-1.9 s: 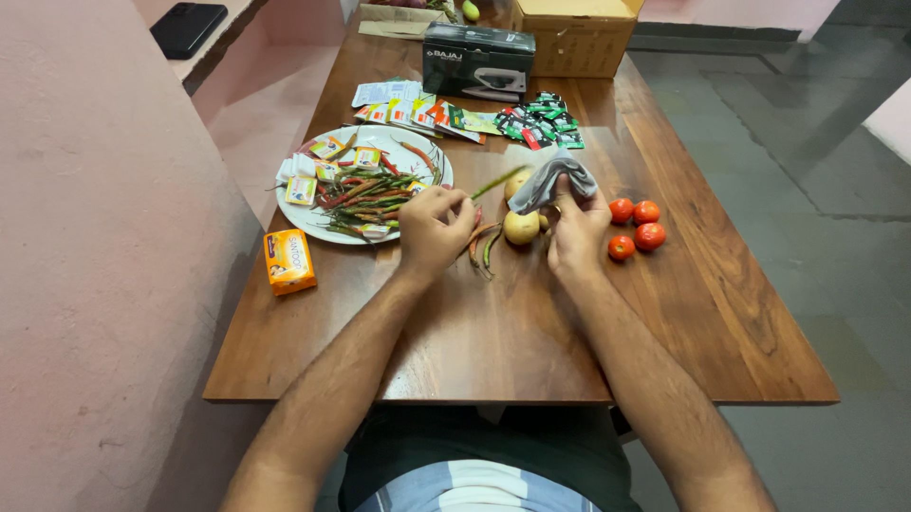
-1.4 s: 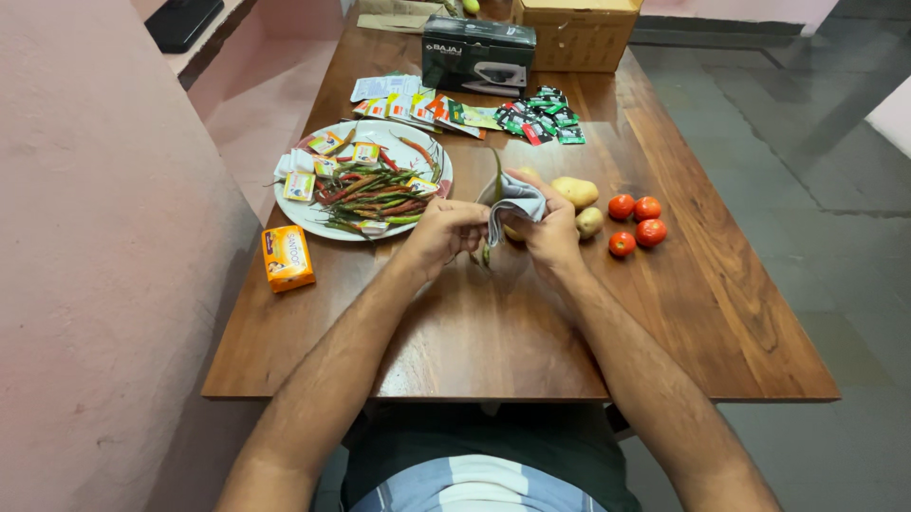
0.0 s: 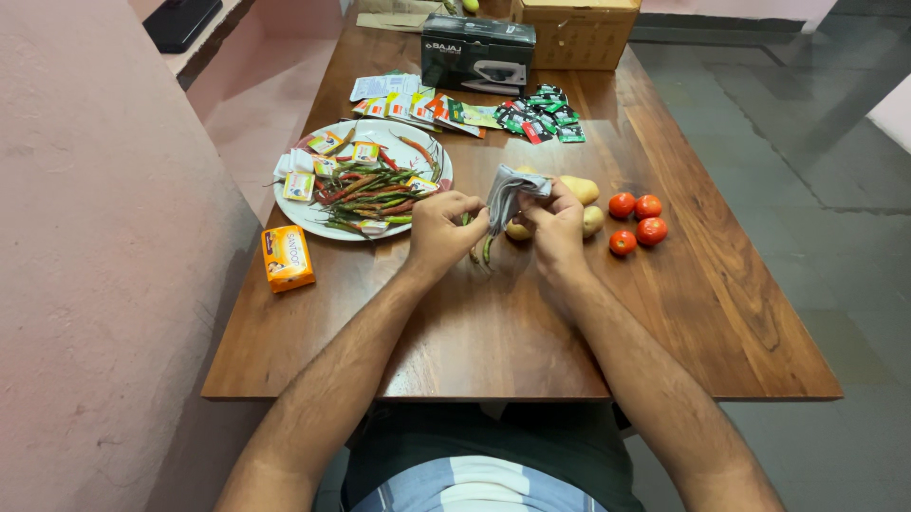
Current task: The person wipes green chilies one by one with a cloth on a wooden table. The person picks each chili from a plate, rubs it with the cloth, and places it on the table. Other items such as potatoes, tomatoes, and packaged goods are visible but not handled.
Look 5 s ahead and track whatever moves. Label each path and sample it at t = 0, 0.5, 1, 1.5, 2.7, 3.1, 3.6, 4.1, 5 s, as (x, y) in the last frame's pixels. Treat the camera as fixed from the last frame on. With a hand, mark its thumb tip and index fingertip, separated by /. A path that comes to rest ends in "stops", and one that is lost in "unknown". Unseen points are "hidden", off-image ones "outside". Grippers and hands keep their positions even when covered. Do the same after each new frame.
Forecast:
long green chili: (500, 184) (497, 202) (489, 208) (491, 206) (487, 167) (489, 194) (494, 201) (487, 161) (520, 171)
grey cloth: (514, 192) (525, 186) (521, 189) (522, 189) (548, 172) (522, 183) (528, 190) (534, 174) (506, 193)
left hand: (486, 212)/(484, 205) (490, 213)/(487, 200) (489, 214)/(488, 203) (483, 213)/(481, 206) (459, 192)/(459, 189) (477, 206)/(473, 202) (480, 210)/(478, 206) (466, 191)/(465, 190) (486, 205)/(494, 211)
right hand: (523, 192)/(526, 182) (536, 188)/(543, 175) (527, 190)/(533, 179) (531, 188)/(535, 179) (562, 173)/(566, 168) (532, 186)/(538, 169) (540, 190)/(549, 174) (552, 178)/(552, 177) (516, 196)/(515, 188)

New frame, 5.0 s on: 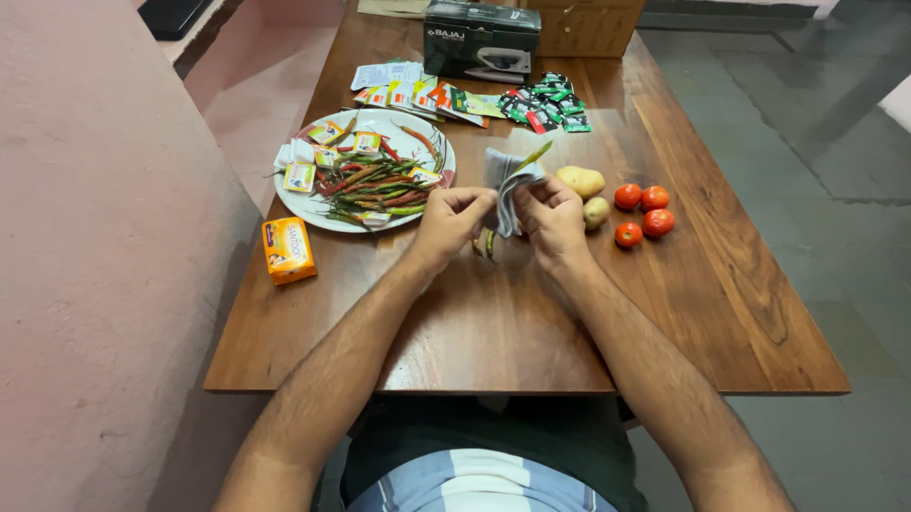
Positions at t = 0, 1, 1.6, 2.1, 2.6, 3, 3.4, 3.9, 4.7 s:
long green chili: (525, 162) (538, 163) (522, 182) (504, 164) (489, 153) (489, 152) (489, 135) (515, 157) (542, 180)
grey cloth: (511, 185) (508, 194) (560, 162) (534, 179) (521, 178) (524, 167) (519, 162) (520, 171) (509, 190)
left hand: (490, 197)/(499, 203) (488, 211)/(493, 220) (492, 204)/(496, 212) (480, 190)/(488, 197) (466, 180)/(477, 187) (465, 180)/(476, 187) (462, 172)/(475, 177) (480, 183)/(490, 188) (489, 200)/(493, 204)
right hand: (522, 187)/(521, 179) (518, 185)/(514, 178) (581, 156)/(580, 151) (542, 175)/(529, 173) (535, 182)/(537, 168) (543, 175)/(546, 160) (532, 181)/(529, 171) (526, 190)/(525, 176) (503, 202)/(503, 193)

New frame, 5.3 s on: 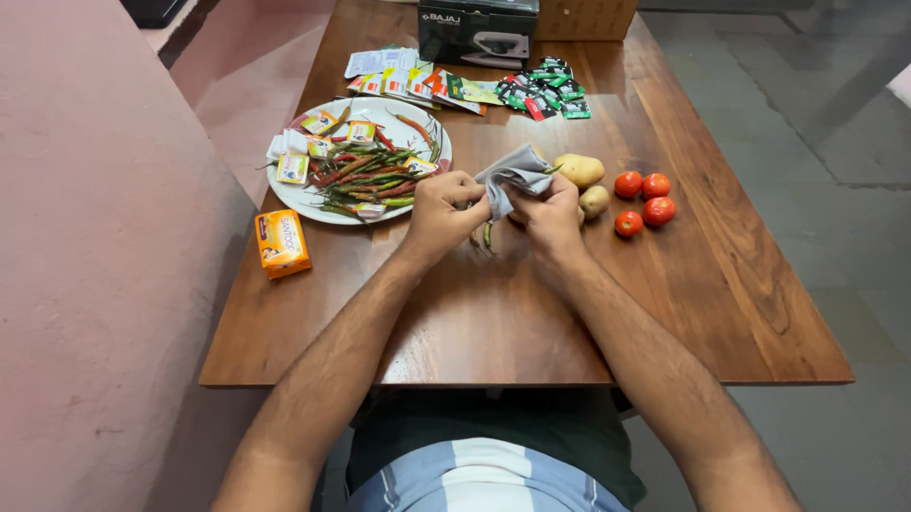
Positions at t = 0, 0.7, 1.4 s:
long green chili: (549, 169) (506, 186) (495, 141)
grey cloth: (514, 176) (534, 167) (528, 155)
left hand: (494, 197)/(491, 191) (493, 197)/(492, 193) (474, 172)/(475, 172)
right hand: (509, 187)/(511, 175) (534, 172)/(546, 159) (530, 172)/(535, 160)

